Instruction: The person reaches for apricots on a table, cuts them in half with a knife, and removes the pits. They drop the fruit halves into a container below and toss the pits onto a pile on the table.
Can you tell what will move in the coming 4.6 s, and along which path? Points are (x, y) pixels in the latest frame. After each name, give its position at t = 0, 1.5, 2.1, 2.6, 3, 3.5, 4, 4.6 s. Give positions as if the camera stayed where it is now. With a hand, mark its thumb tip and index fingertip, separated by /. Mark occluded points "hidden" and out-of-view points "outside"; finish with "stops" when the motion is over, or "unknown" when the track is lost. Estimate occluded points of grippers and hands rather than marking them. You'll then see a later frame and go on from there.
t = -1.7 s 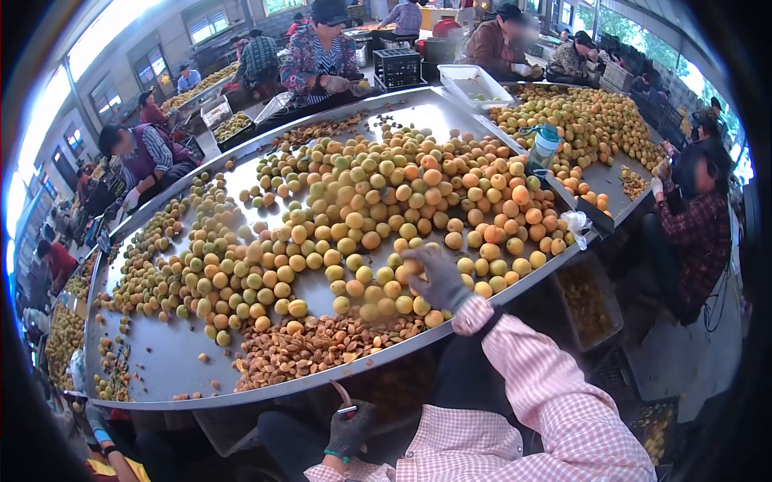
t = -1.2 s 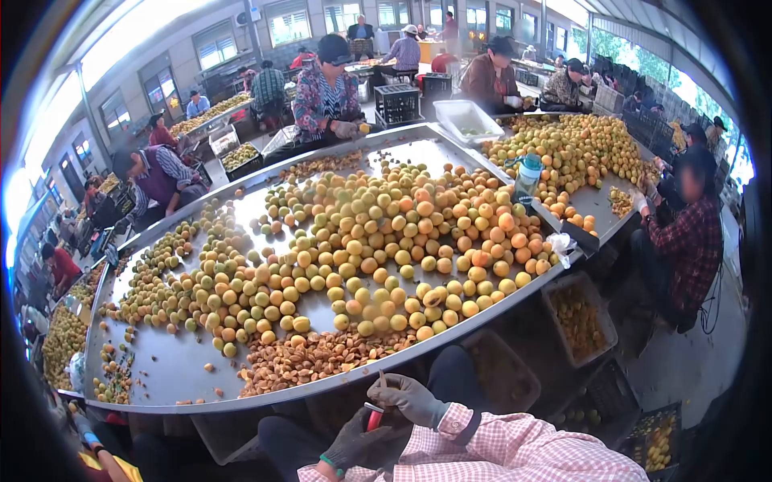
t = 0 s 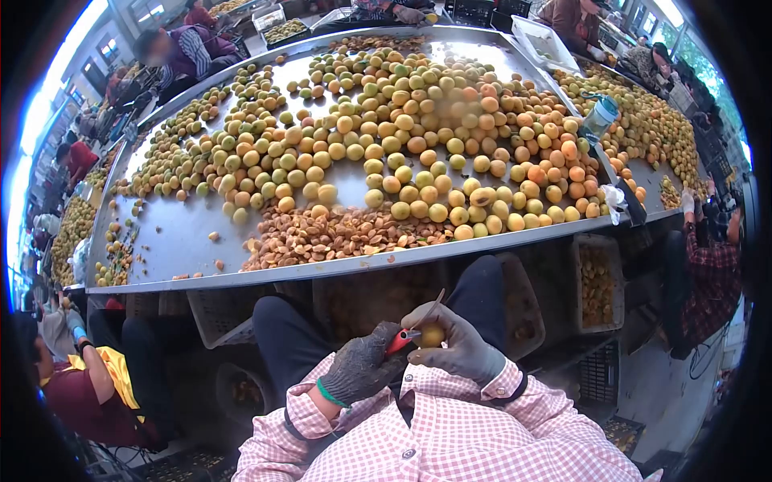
red-handled curved knife: (410, 334) (417, 341) (422, 359) (420, 336) (414, 342) (415, 342) (426, 329) (417, 324)
left hand: (411, 359)/(400, 334) (409, 361)/(406, 338) (413, 371)/(418, 349) (429, 356)/(412, 315) (426, 362)/(412, 330) (437, 374)/(443, 360) (436, 362)/(431, 307) (433, 343)/(422, 323)
right hand: (412, 358)/(411, 327) (415, 355)/(413, 318) (422, 354)/(422, 324) (424, 348)/(421, 332) (418, 361)/(421, 325) (418, 356)/(426, 332) (428, 347)/(433, 315) (417, 338)/(426, 313)

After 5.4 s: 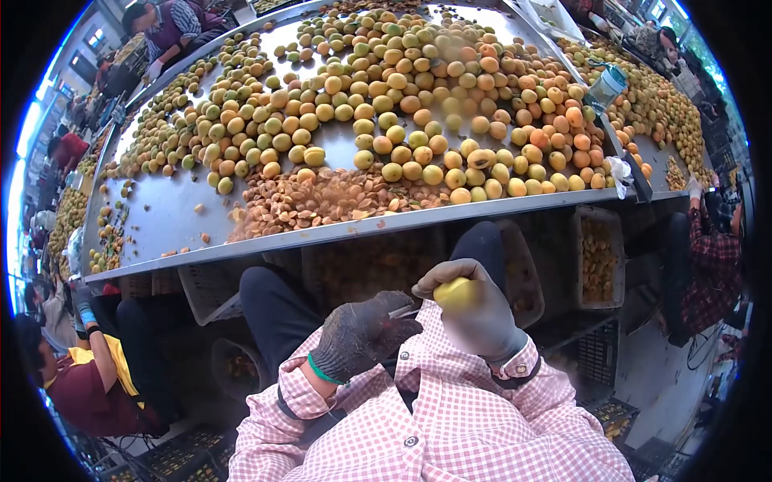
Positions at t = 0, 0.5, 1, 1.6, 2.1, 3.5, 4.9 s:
red-handled curved knife: (401, 313) (406, 319) (411, 300) (392, 311) (404, 322) (399, 293) (383, 312)
yellow-green apricot: (455, 294) (450, 303) (443, 295) (469, 252) (451, 308) (430, 272) (411, 323)
left hand: (420, 335)/(413, 305) (406, 328)/(413, 300) (418, 307)/(413, 285) (406, 324)/(397, 310) (416, 333)/(414, 310) (399, 300)/(396, 287) (405, 319)/(417, 276)
right hand: (439, 319)/(442, 277) (437, 329)/(436, 288) (420, 321)/(425, 273) (490, 269)/(484, 222) (420, 337)/(428, 291) (462, 270)/(419, 247) (418, 294)/(410, 298)

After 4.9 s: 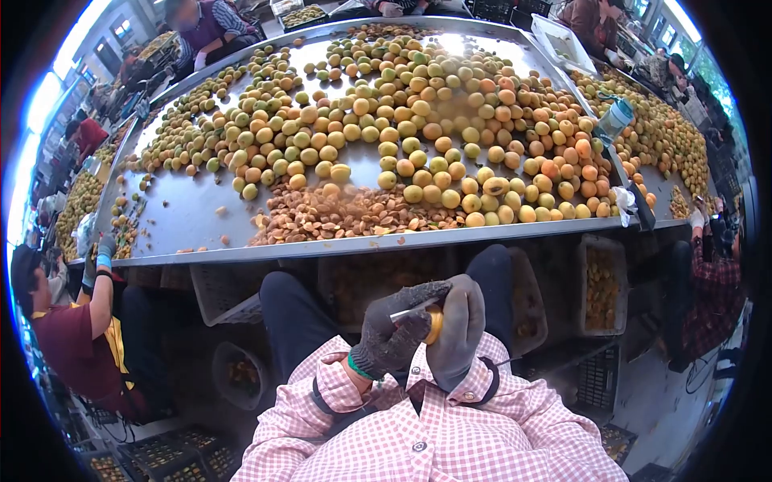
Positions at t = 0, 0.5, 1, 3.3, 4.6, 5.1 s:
red-handled curved knife: (408, 313) (406, 318) (385, 271) hidden hidden hidden
yellow-green apricot: (432, 325) (422, 306) (406, 319) hidden hidden hidden
left hand: (429, 319)/(439, 284) (439, 333)/(428, 276) (431, 315)/(429, 277) unknown
right hand: (439, 300)/(431, 303) (415, 275)/(417, 284) (404, 304)/(410, 303) unknown

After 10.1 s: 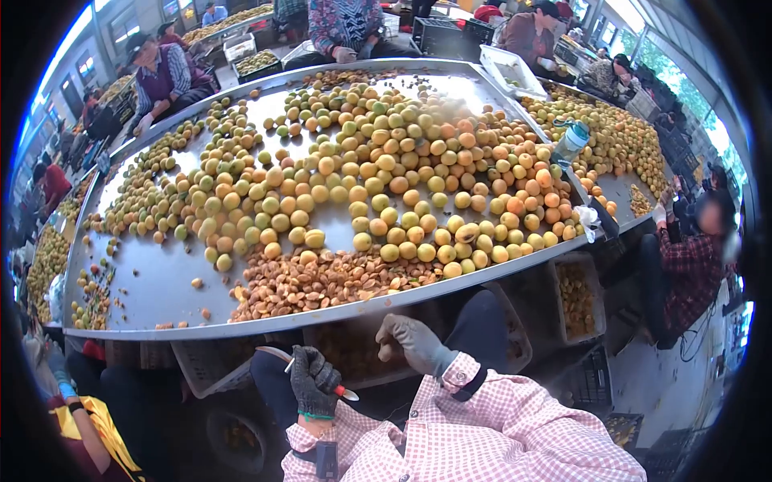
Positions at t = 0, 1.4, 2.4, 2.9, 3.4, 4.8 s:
red-handled curved knife: (293, 363) (323, 349) (373, 359) (405, 364) (426, 368) (417, 364)
golden yellow apricot: hidden hidden (436, 342) (462, 363) (453, 371) (470, 349)
left hand: (296, 348)/(311, 355) (330, 340)/(342, 352) (414, 328)/(425, 328) (417, 385)/(412, 372) (423, 387)/(418, 367) (419, 385)/(414, 364)
right hand: (389, 316)/(381, 334) (488, 205)/(486, 185) (433, 332)/(418, 325) (450, 387)/(442, 350) (430, 390)/(429, 370) (458, 378)/(464, 330)

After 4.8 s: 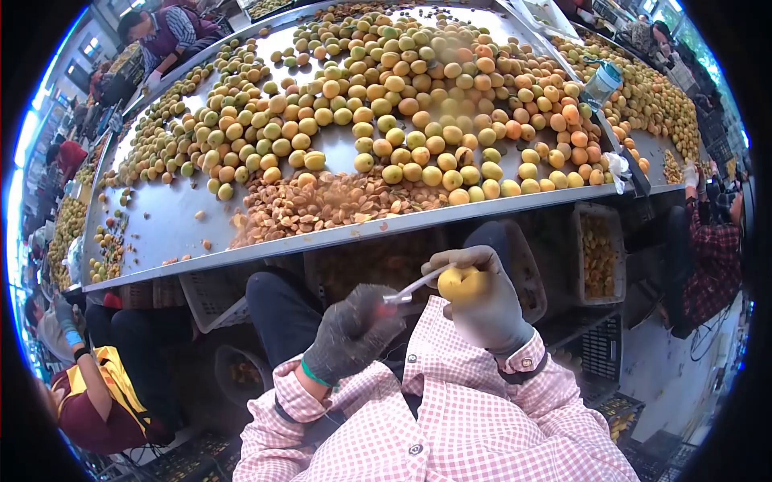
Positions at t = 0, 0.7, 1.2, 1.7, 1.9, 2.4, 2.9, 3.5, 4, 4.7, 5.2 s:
red-handled curved knife: (398, 296) (397, 324) (401, 308) (399, 295) (401, 304) (377, 290) (398, 308) (399, 313) hidden hidden hidden
golden yellow apricot: (461, 284) (440, 306) (439, 300) (421, 286) (426, 291) (443, 273) (435, 290) (426, 299) (394, 277) hidden hidden
left hand: (398, 322)/(395, 296) (404, 340)/(399, 317) (398, 317)/(399, 298) (403, 306)/(394, 288) (412, 315)/(404, 298) (402, 328)/(392, 290) (404, 326)/(399, 295) (399, 320)/(403, 295) (388, 295)/(392, 285) (299, 329)/(292, 315) unknown
right hand: (442, 319)/(455, 260) (422, 339)/(430, 287) (415, 326)/(432, 279) (401, 307)/(406, 256) (410, 309)/(404, 268) (421, 296)/(434, 247) (416, 319)/(427, 265) (415, 316)/(414, 271) (392, 287)/(386, 253) (225, 388)/(235, 360) (248, 366)/(244, 353)

